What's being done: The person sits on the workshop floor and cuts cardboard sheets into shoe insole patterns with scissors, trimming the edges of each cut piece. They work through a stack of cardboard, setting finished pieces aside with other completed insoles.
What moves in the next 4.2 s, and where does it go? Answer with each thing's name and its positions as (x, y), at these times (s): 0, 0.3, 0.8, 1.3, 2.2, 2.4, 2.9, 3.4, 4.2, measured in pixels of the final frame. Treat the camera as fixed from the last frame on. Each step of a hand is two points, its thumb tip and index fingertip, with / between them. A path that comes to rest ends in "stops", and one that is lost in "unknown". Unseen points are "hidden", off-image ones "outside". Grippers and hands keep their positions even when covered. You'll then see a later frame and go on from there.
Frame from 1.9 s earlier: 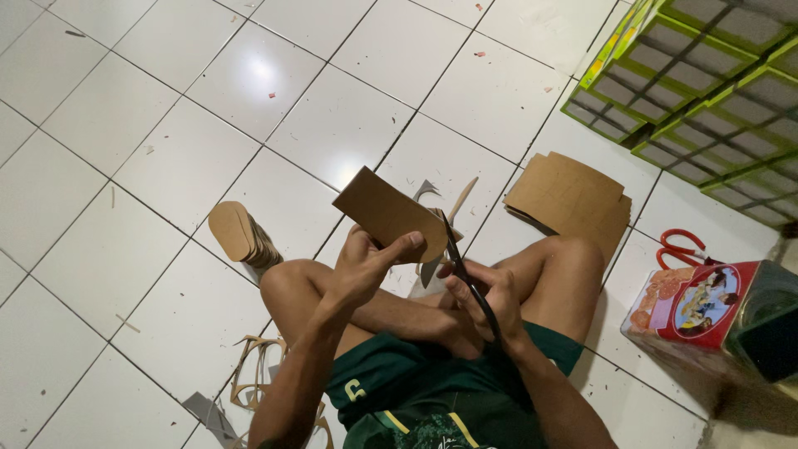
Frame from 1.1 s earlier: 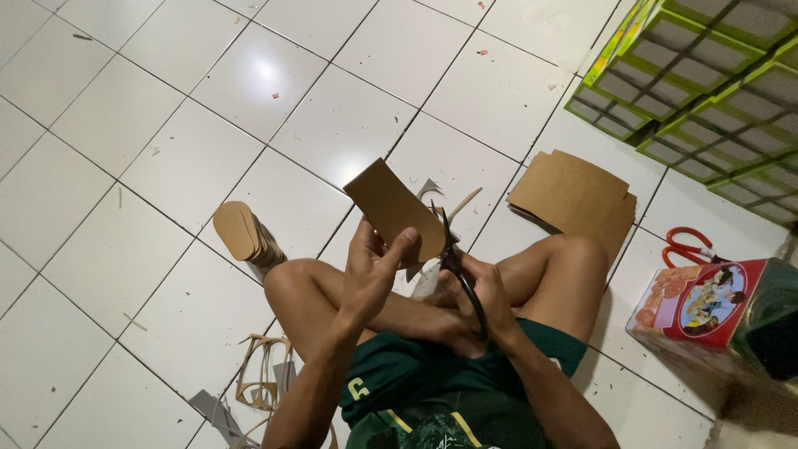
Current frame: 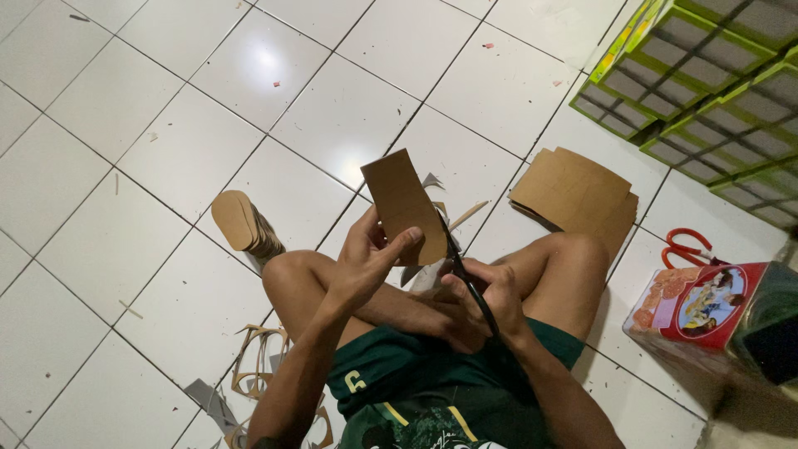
brown cardboard insole piece: (405, 208) (405, 207) (417, 224) (420, 228) (431, 248) (434, 251) (437, 253) (430, 253) (441, 270)
black scissors: (463, 273) (459, 273) (463, 275) (464, 276) (472, 279) stops
left hand: (416, 231)/(412, 211) (405, 217)/(402, 197) (414, 231)/(408, 209) (417, 236)/(413, 214) (421, 235)/(416, 210) (424, 236)/(419, 212) (428, 239)/(422, 213) (416, 225)/(417, 206) (433, 239)/(434, 218)
right hand: (444, 279)/(447, 276) (444, 279)/(442, 274) (444, 280)/(444, 268) (452, 284)/(452, 279) (456, 281)/(441, 253) (460, 282)/(443, 256) (452, 288)/(447, 271) (446, 280)/(440, 257) (445, 281)/(443, 258)

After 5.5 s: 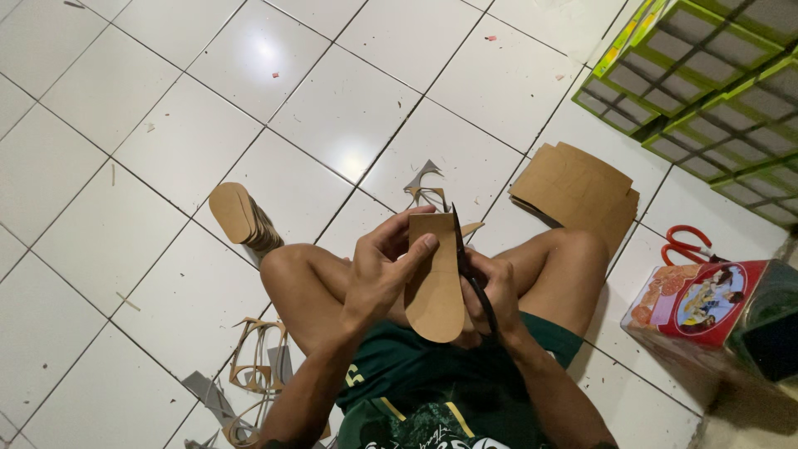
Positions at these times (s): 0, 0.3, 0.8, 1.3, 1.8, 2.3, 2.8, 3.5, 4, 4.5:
brown cardboard insole piece: (434, 277) (428, 277) (422, 274) (413, 271) (397, 232) (398, 241) (396, 243) (396, 240) (394, 237) (389, 228)
black scissors: (468, 269) (467, 270) (469, 267) (472, 268) (455, 252) (453, 247) (457, 247) (463, 252) (467, 255) (458, 254)
left hand: (434, 242)/(432, 211) (435, 242)/(432, 203) (433, 239)/(434, 195) (429, 238)/(435, 194) (422, 218)/(401, 190) (427, 221)/(404, 193) (428, 226)/(408, 194) (428, 229)/(418, 193) (429, 229)/(422, 193) (416, 220)/(416, 198)
right hand: (457, 272)/(447, 256) (455, 274)/(449, 268) (459, 278)/(451, 268) (459, 277)/(454, 274) (438, 255)/(438, 251) (437, 248)/(433, 235) (440, 248)/(434, 238) (446, 255)/(442, 249) (448, 258)/(442, 249) (440, 257)/(436, 246)

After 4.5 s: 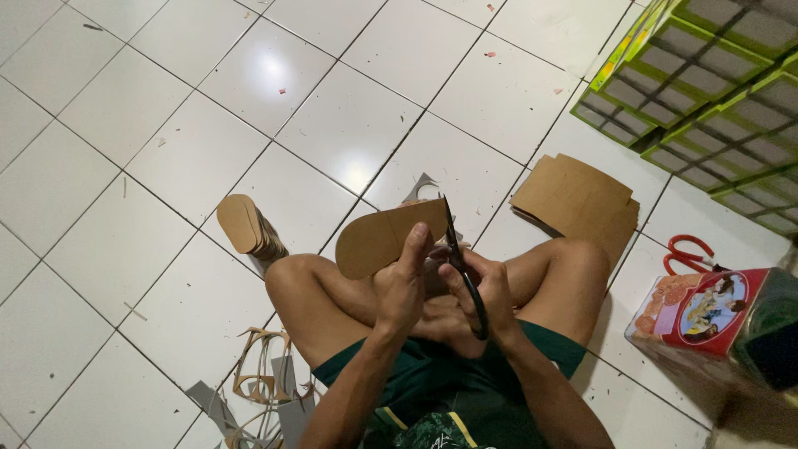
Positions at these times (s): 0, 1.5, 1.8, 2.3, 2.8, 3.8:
brown cardboard insole piece: (391, 238) (391, 236) (390, 230) (389, 222) (388, 219) (385, 208)
left hand: (417, 230)/(418, 209) (419, 237)/(426, 234) (419, 232)/(424, 219) (417, 228)/(421, 222) (415, 229)/(418, 226) (410, 228)/(412, 222)
right hand: (441, 266)/(438, 255) (447, 269)/(443, 263) (447, 271)/(444, 267) (444, 267)/(441, 264) (445, 276)/(444, 270) (443, 282)/(445, 280)

